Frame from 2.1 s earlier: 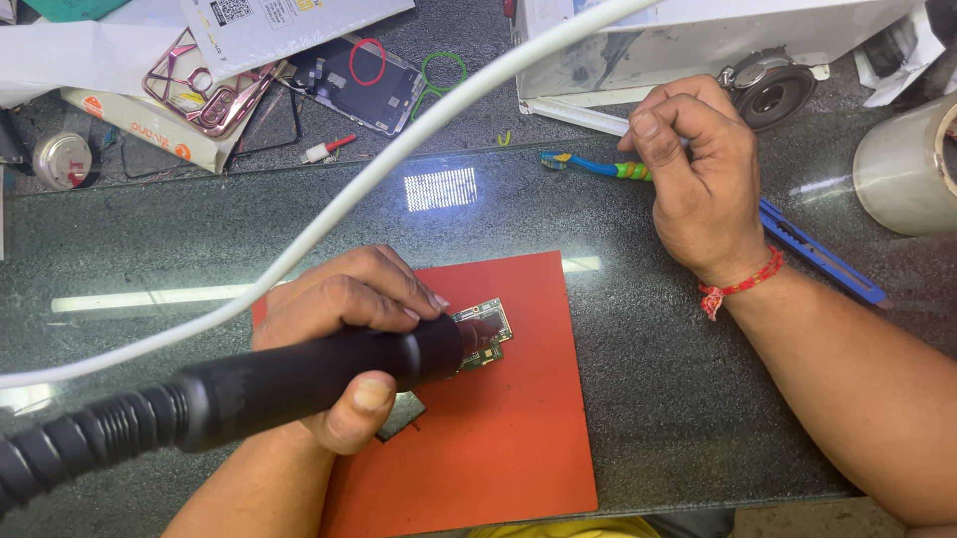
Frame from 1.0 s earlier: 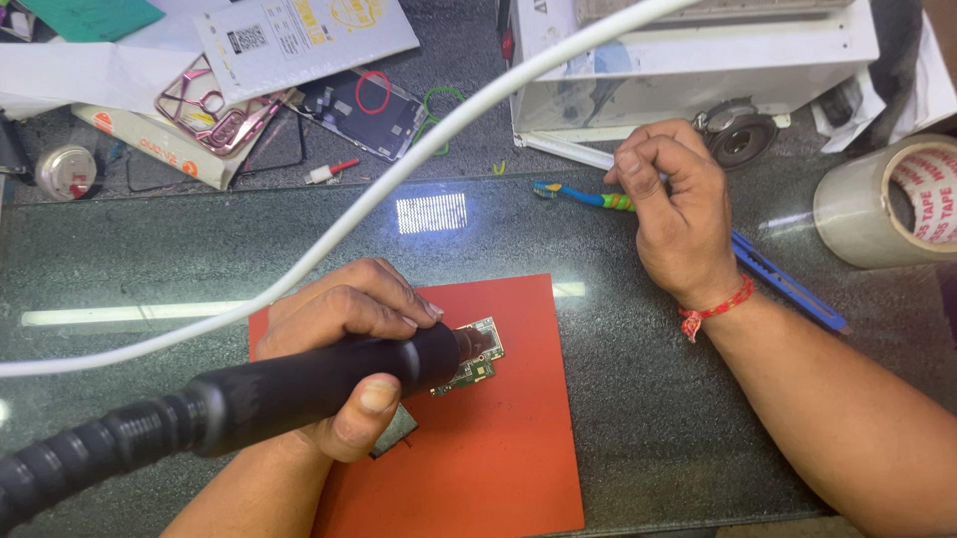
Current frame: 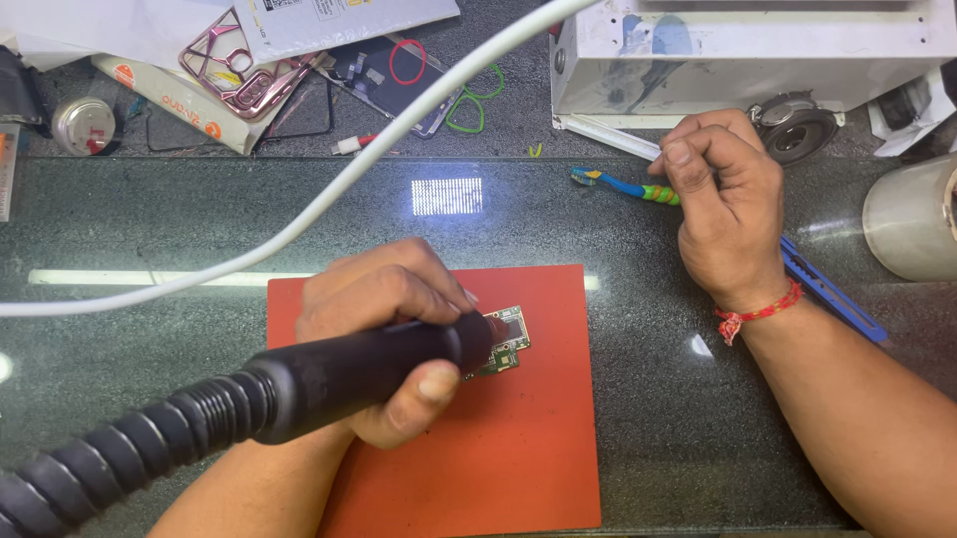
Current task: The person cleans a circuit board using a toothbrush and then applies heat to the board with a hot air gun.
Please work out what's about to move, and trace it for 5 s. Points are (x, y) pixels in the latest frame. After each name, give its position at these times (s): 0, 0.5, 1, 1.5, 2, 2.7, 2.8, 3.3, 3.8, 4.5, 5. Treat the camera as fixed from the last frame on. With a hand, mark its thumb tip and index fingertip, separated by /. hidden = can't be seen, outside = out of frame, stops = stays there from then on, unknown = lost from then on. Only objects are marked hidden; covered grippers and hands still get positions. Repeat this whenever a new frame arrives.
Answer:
black hot air gun: (366, 369) (362, 371) (360, 373) (361, 371) (341, 369) (339, 357) (330, 347) (326, 350) (325, 347) (328, 345) (317, 343)
left hand: (462, 363)/(440, 311) (447, 382)/(442, 329) (440, 372)/(433, 324) (434, 383)/(436, 335) (423, 374)/(423, 328) (426, 365)/(421, 323) (417, 351)/(418, 311) (406, 362)/(415, 320) (410, 361)/(413, 321) (419, 361)/(418, 326) (400, 356)/(409, 319)
right hand: (672, 144)/(658, 164) (672, 145)/(658, 164) (665, 147)/(655, 176) (658, 147)/(654, 173) (654, 146)/(652, 172) (652, 148)/(647, 174) (652, 148)/(647, 174) (651, 146)/(649, 175) (647, 146)/(645, 169) (591, 209)/(610, 205) (557, 255)/(567, 240)

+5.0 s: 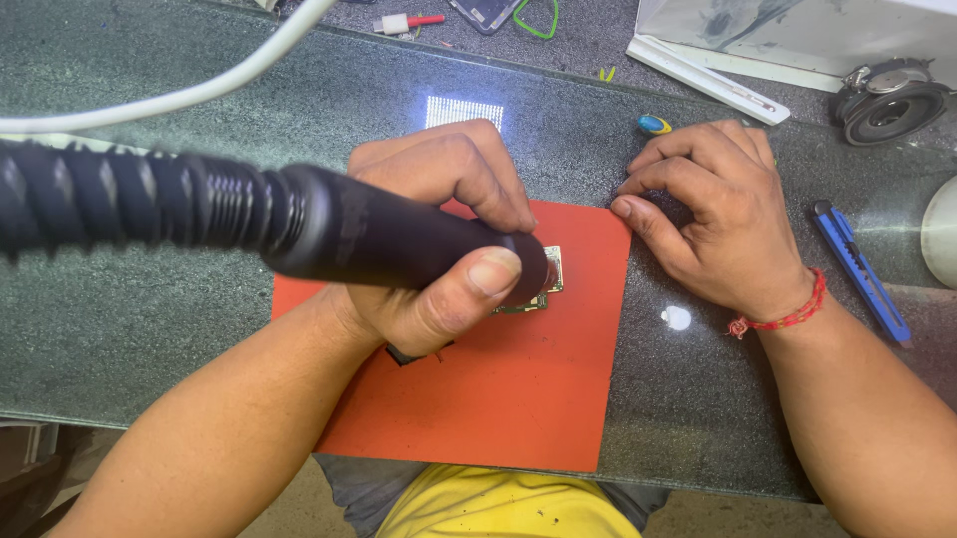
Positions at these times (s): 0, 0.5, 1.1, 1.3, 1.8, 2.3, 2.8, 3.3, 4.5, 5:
left hand: (509, 272)/(497, 236) (509, 269)/(487, 234) (514, 269)/(490, 234) (515, 298)/(492, 257) (508, 278)/(482, 238) (511, 264)/(482, 231) (513, 275)/(483, 240) (518, 283)/(490, 249) (521, 274)/(483, 242) (527, 283)/(485, 255)

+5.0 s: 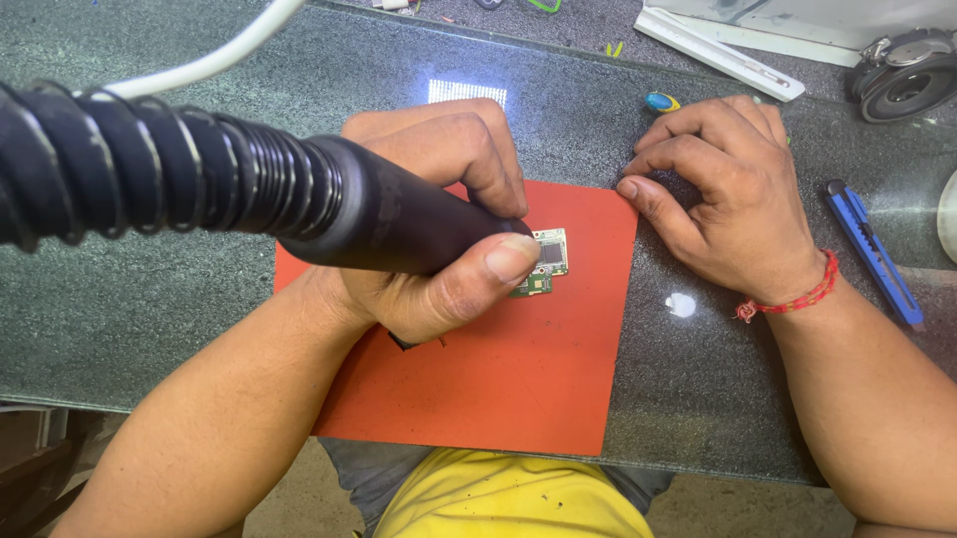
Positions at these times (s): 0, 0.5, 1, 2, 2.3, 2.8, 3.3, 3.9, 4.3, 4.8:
black hot air gun: (398, 218) (410, 239) (420, 245) (410, 245) (410, 252) (401, 232) (408, 231) (398, 229) stops
left hand: (531, 251)/(487, 226) (541, 270)/(497, 231) (549, 267)/(500, 230) (538, 268)/(493, 235) (537, 277)/(495, 238) (538, 262)/(487, 231) (540, 263)/(490, 228) (531, 269)/(486, 233) stops

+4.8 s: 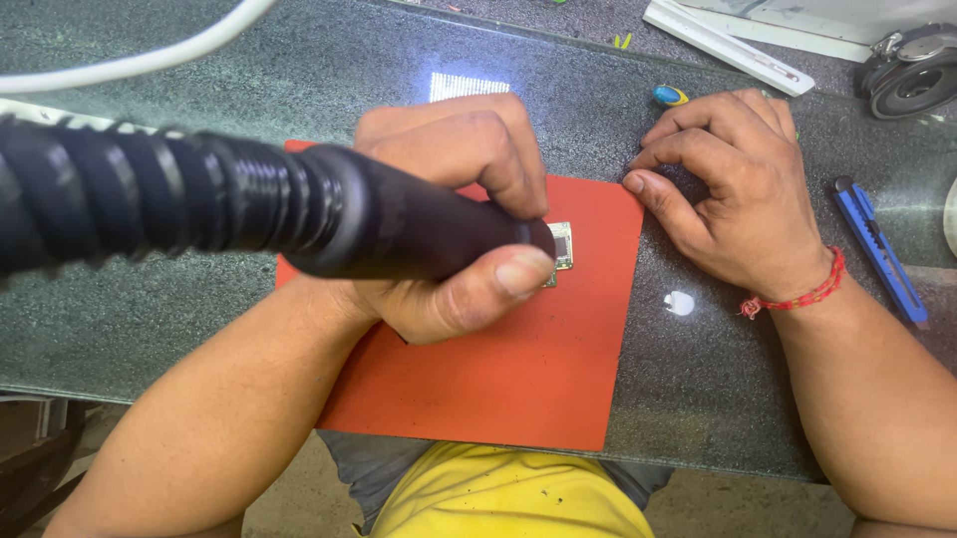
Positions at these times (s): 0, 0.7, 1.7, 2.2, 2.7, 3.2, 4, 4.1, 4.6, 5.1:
black hot air gun: (407, 226) (391, 209) (394, 198) (395, 195) (390, 203) (416, 219) (400, 206) (407, 223) (397, 197) (408, 211)
left hand: (538, 265)/(496, 222) (534, 255)/(496, 217) (537, 241)/(497, 213) (543, 230)/(497, 207) (541, 241)/(494, 218) (546, 247)/(498, 223) (546, 238)/(500, 217) (551, 254)/(500, 225) (541, 228)/(494, 212) (552, 248)/(498, 227)

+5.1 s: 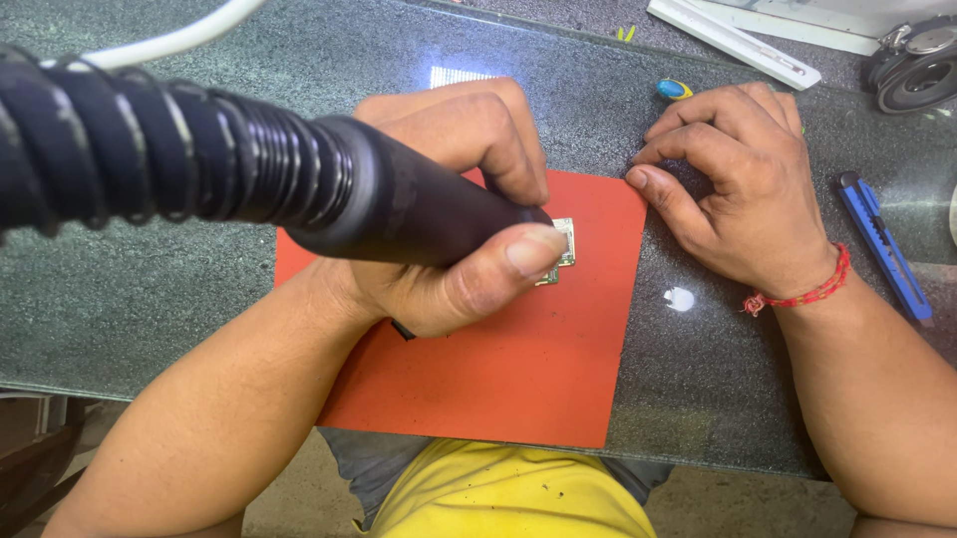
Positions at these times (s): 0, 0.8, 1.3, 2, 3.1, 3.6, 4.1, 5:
black hot air gun: (410, 205) (408, 196) (412, 196) (420, 210) (406, 200) (402, 214) (421, 227) (423, 243)
left hand: (559, 244)/(502, 223) (559, 237)/(499, 215) (558, 243)/(497, 221) (556, 242)/(504, 220) (562, 235)/(498, 210) (552, 254)/(501, 221) (561, 264)/(496, 227) (558, 282)/(508, 228)

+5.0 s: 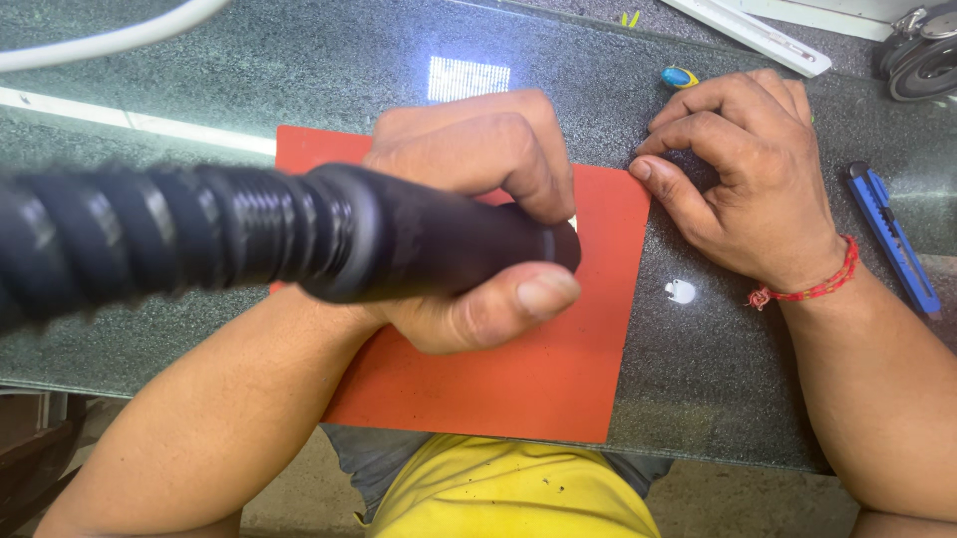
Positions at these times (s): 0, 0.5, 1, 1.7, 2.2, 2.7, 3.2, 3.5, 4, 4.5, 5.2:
black hot air gun: (428, 239) (420, 236) (428, 248) (427, 218) (420, 237) (436, 226) (505, 222) (500, 218) (509, 236) (529, 252) (527, 251)
blue and green toothbrush: (685, 78) (685, 78) (685, 78) (762, 102) (729, 59) stops
left hand: (569, 281)/(517, 223) (561, 270)/(518, 211) (552, 285)/(520, 226) (563, 258)/(520, 210) (552, 275)/(520, 223) (572, 264)/(533, 217) (620, 252)/(558, 193) (600, 247)/(545, 193) (611, 262)/(549, 209) (626, 274)/(565, 213) (638, 277)/(568, 213)
right hand: (637, 165)/(658, 155) (636, 169)/(655, 159) (637, 168)/(658, 160) (788, 90)/(783, 75) (737, 128)/(734, 119) (714, 141)/(724, 122) (703, 131)/(723, 120) stops

